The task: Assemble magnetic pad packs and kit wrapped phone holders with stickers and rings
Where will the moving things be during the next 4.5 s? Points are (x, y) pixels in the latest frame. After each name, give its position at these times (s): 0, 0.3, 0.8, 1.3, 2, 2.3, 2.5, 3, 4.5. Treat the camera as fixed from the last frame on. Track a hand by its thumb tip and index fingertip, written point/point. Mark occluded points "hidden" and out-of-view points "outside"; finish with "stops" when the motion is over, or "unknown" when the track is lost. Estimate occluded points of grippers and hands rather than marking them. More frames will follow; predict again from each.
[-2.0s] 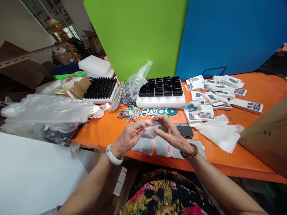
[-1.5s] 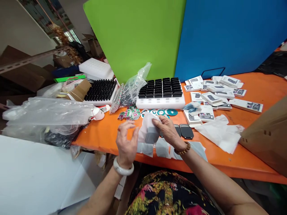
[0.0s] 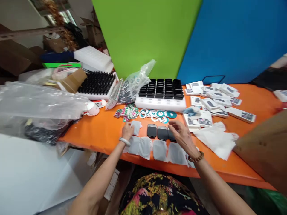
black magnetic pad: (152, 131) (152, 131) (152, 131) (152, 131) (152, 131) (152, 131) (152, 131) (152, 131) (165, 135)
translucent white sleeve: hidden hidden (218, 139) (187, 148) (158, 147) (157, 148) (156, 151) (145, 150) (158, 146)
left hand: (133, 126)/(132, 124) (134, 124)/(132, 123) (152, 125)/(148, 120) (183, 134)/(184, 140) (164, 137)/(162, 139) (160, 136)/(158, 143) (157, 135)/(155, 138) (145, 142)/(142, 146) (159, 138)/(160, 141)
right hand: (168, 125)/(168, 124) (225, 139)/(221, 140) (224, 143)/(220, 145) (198, 154)/(196, 158) (168, 139)/(169, 141) (164, 142)/(164, 139) (163, 138)/(166, 145) (153, 140)/(154, 140) (163, 137)/(166, 135)

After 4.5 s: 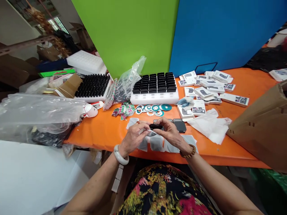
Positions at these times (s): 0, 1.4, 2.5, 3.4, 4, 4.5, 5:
black magnetic pad: (156, 127) (144, 133) (145, 123) stops
translucent white sleeve: (149, 137) (144, 132) (145, 123) stops
translucent white sleeve: hidden hidden hidden hidden (215, 125) (213, 125) (227, 131)
left hand: (149, 130)/(151, 132) (146, 132)/(145, 132) (145, 130)/(140, 127) (182, 136)/(177, 134) (192, 142)/(187, 140) (192, 142)/(187, 140) (195, 138)/(193, 141)
right hand: (153, 129)/(157, 126) (144, 131)/(141, 124) (165, 119)/(163, 116) (218, 131)/(215, 130) (223, 133)/(220, 135) (220, 131)/(218, 134) (240, 142)/(235, 143)

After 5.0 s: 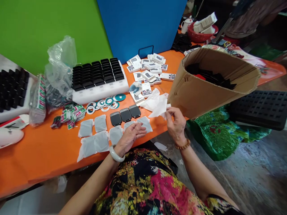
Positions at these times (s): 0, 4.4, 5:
translucent white sleeve: (160, 108) (110, 141) (115, 143)
left hand: (141, 123)/(143, 125) (107, 131)/(114, 135) (110, 133)/(112, 133)

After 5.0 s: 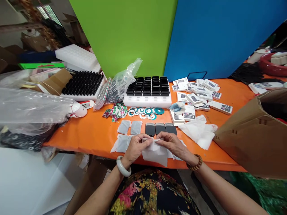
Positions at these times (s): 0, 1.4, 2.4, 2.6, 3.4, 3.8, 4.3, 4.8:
black magnetic pad: (150, 129) (149, 129) (154, 133) (157, 135) (152, 137) (149, 144) (146, 142) (145, 129)
translucent white sleeve: (155, 153) (142, 148) (149, 150) (151, 150) (150, 134) (149, 140) (146, 142) (145, 129)
left hand: (153, 140)/(152, 141) (143, 143)/(142, 145) (150, 141)/(149, 145) (152, 142)/(150, 144) (141, 131)/(139, 129) (149, 140)/(146, 138) (146, 135)/(144, 133) (139, 136)/(134, 132)
right hand: (156, 141)/(158, 143) (151, 133)/(149, 126) (152, 135)/(156, 131) (154, 138)/(158, 135) (155, 125)/(156, 133) (153, 124)/(153, 127) (148, 136)/(147, 130) (148, 126)/(147, 122)

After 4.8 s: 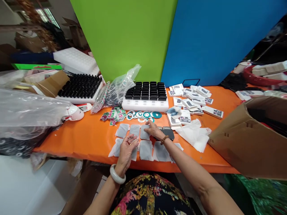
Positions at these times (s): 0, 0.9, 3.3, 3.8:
translucent white sleeve: hidden (200, 139) (150, 157) (148, 155)
left hand: (140, 139)/(134, 136) (143, 139)/(141, 138) (152, 148)/(152, 145) (151, 149)/(148, 148)
right hand: (147, 129)/(147, 125) (203, 141)/(200, 141) unknown

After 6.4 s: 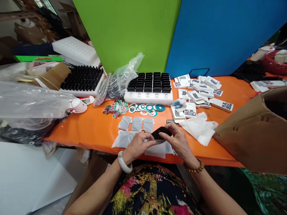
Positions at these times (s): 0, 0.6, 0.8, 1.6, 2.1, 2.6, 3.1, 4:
black magnetic pad: (161, 134) (161, 138) (158, 136) (155, 144) (161, 130) (159, 127) (162, 125) (162, 125)
translucent white sleeve: (156, 148) (158, 140) (157, 136) (156, 140) (161, 130) (159, 127) (162, 125) (162, 125)
translucent white sleeve: hidden hidden hidden hidden hidden hidden (201, 127) (172, 137)
left hand: (156, 141)/(155, 145) (159, 136)/(157, 140) (156, 131)/(155, 132) (155, 140)/(152, 138) (154, 136)/(149, 129) (151, 136)/(149, 134) (157, 137)/(155, 136) (174, 140)/(173, 136)
right hand: (160, 133)/(165, 131) (159, 137)/(159, 128) (159, 132)/(158, 134) (160, 132)/(163, 122) (161, 125)/(161, 122) (159, 123)/(158, 120) (200, 130)/(197, 129) (176, 144)/(174, 145)

